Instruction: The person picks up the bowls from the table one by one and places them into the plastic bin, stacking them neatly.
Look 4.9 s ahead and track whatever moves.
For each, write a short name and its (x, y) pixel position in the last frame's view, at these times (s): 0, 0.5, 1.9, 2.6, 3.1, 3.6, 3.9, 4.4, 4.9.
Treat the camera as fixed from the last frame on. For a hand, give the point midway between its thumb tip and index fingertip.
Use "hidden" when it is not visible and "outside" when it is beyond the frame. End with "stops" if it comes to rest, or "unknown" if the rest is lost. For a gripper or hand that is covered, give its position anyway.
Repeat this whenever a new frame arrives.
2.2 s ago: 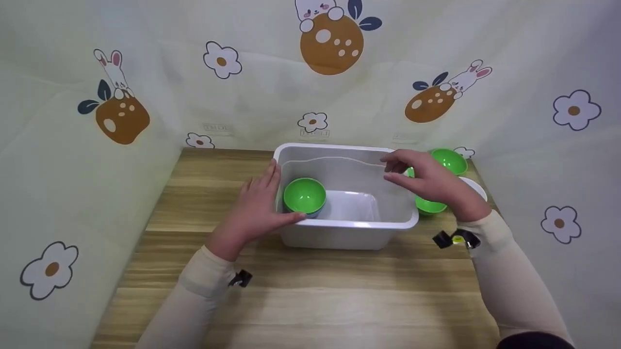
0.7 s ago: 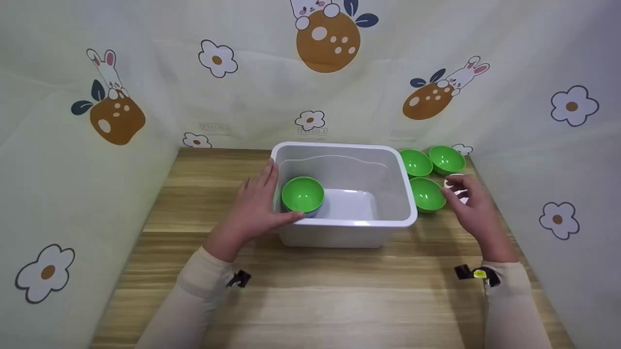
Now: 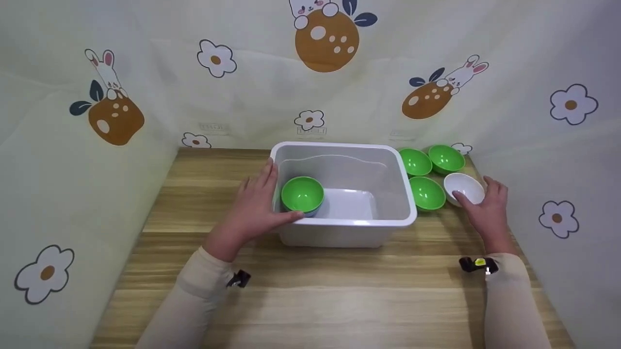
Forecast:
white bowl: (464, 189) (464, 189) (466, 188) (464, 180) (457, 172) (449, 162) (439, 160) (416, 158) (379, 163)
right hand: (467, 187) (466, 191) (463, 192) (464, 184) (456, 175) (449, 167) (439, 164) (414, 162) (381, 166)

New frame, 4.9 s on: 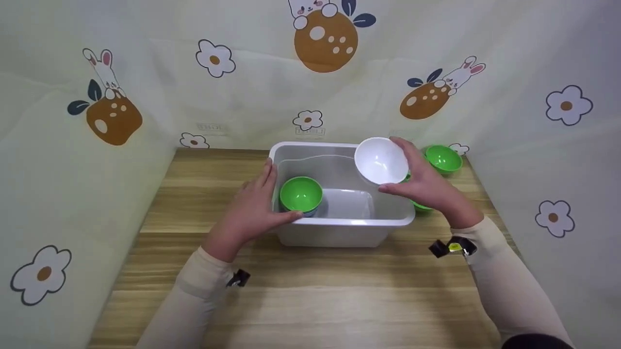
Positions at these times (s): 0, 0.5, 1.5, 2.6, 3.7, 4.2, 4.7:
white bowl: (380, 162) (357, 166) (331, 168) (317, 164) (303, 177) (302, 186) (300, 188)
right hand: (380, 166) (358, 170) (330, 170) (314, 166) (300, 180) (300, 190) (298, 192)

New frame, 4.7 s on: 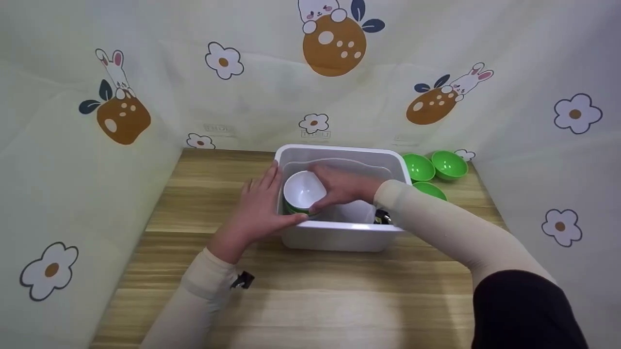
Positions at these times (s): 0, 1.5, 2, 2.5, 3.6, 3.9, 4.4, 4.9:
right hand: (302, 195) (305, 199) (318, 190) (357, 173) (427, 186) (433, 187) (430, 192) (427, 198)

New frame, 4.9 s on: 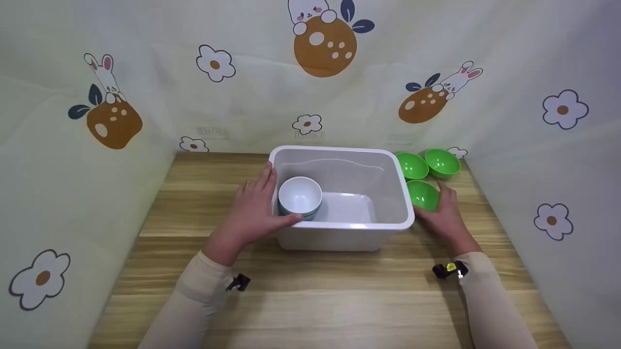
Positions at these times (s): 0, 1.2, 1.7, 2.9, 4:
green bowl: (422, 196) (421, 196) (421, 196) (428, 187) (433, 177)
right hand: (421, 196) (420, 199) (419, 200) (426, 191) (431, 178)

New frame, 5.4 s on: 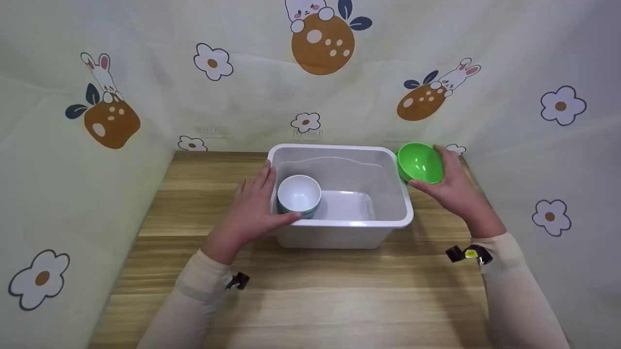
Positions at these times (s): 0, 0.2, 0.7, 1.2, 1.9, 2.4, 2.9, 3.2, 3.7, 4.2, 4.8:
green bowl: (420, 164) (417, 162) (408, 160) (392, 160) (372, 162) (357, 162) (344, 162) (337, 161) (324, 165) (311, 171) (302, 181)
right hand: (418, 166) (416, 165) (405, 163) (390, 163) (370, 166) (356, 167) (342, 166) (335, 165) (322, 168) (308, 175) (300, 184)

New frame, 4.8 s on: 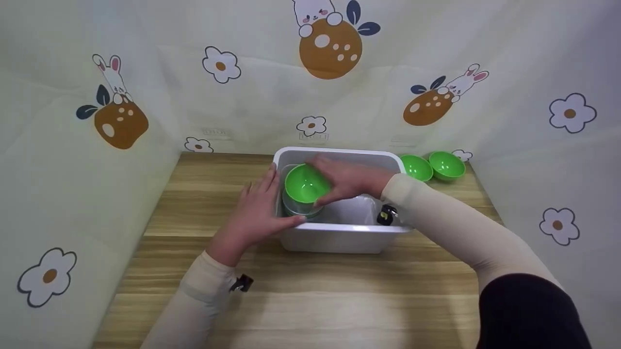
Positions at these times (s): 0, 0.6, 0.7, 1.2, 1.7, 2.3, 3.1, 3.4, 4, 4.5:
right hand: (305, 187) (300, 193) (300, 193) (299, 195) (301, 197) (301, 197) (330, 174) (360, 174) (406, 179) (426, 185)

